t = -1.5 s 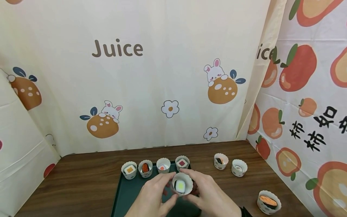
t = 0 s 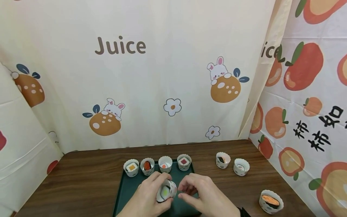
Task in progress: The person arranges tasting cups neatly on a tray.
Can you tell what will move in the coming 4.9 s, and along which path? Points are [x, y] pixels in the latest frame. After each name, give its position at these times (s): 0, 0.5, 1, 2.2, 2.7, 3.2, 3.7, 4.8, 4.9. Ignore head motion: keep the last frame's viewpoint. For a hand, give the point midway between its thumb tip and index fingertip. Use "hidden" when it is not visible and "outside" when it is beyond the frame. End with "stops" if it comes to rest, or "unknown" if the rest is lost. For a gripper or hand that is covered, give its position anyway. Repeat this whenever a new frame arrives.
paper cup with green-centered sushi roll: [166, 191] [147, 189] [133, 189] [130, 188] [128, 191] stops
paper cup with orange-topped gunkan sushi: [271, 202] [271, 202] [271, 202] [271, 202] [271, 202] [271, 202] [269, 204] [238, 189] [232, 187]
left hand: [173, 191] [153, 189] [139, 190] [136, 189] [141, 184] [139, 183] [137, 182] [137, 186] [137, 186]
right hand: [178, 196] [178, 196] [178, 197] [194, 196] [234, 196] [262, 195] [270, 203] [237, 188] [232, 187]

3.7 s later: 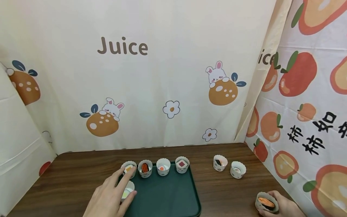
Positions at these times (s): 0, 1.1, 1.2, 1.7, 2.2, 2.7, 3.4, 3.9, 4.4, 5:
paper cup with orange-topped gunkan sushi: [267, 204] [238, 188] [233, 186] [212, 178] [196, 174] [190, 174] [187, 178] [182, 183] [178, 183] [172, 183]
left hand: [136, 183] [135, 187] [135, 187] [137, 188] [141, 186] [150, 182] [164, 180] [171, 183] stops
right hand: [267, 205] [235, 189] [230, 188] [209, 182] [192, 177] [183, 177] [179, 181] [174, 186] [171, 186] [171, 186]

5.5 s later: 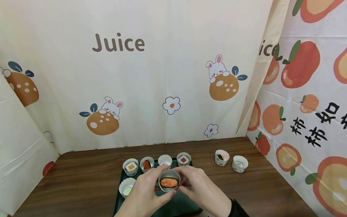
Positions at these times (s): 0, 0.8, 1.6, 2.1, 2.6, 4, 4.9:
paper cup with orange-topped gunkan sushi: [169, 181] [165, 188] [155, 184] [152, 184] [150, 184] [149, 184] [148, 186]
left hand: [173, 180] [172, 186] [160, 186] [156, 186] [154, 185] [152, 187] [158, 181]
right hand: [173, 183] [173, 191] [178, 186] [178, 186] [178, 186] [178, 186] [178, 179]

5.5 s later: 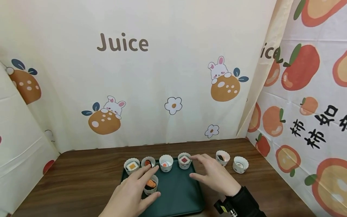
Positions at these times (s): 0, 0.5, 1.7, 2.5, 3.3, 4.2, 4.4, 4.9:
paper cup with seaweed-banded nigiri: [222, 158] hidden [221, 158] [218, 156] [212, 157] [203, 167] [201, 169] [195, 178]
left hand: [160, 183] [163, 188] stops
right hand: [189, 167] [205, 159] [220, 157] [217, 156] [208, 157] [199, 168] [196, 170] [189, 180]

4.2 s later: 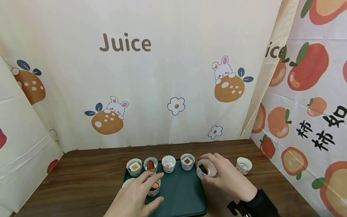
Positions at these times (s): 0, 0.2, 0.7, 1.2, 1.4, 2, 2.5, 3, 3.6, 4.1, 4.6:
paper cup with seaweed-banded nigiri: [206, 169] [204, 172] [198, 182] [192, 188] [190, 190] [185, 193] [182, 193] [179, 193] [176, 194] [177, 190] [176, 181]
left hand: [164, 190] [164, 189] [166, 190] [171, 193] [173, 194] [177, 197] [176, 194] [180, 194] [184, 194] [184, 192] [181, 184]
right hand: [202, 170] [199, 173] [192, 182] [186, 189] [184, 190] [179, 193] [180, 193] [181, 192] [184, 194] [186, 197] [191, 193]

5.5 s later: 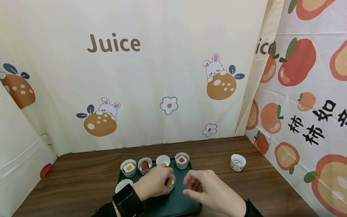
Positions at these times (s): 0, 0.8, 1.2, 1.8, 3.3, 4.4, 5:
left hand: [172, 187] [170, 188] [171, 188] [174, 179] [148, 177] [148, 180] [149, 181]
right hand: [183, 192] [184, 193] [184, 192] [185, 190] [187, 180] [225, 159] [236, 158]

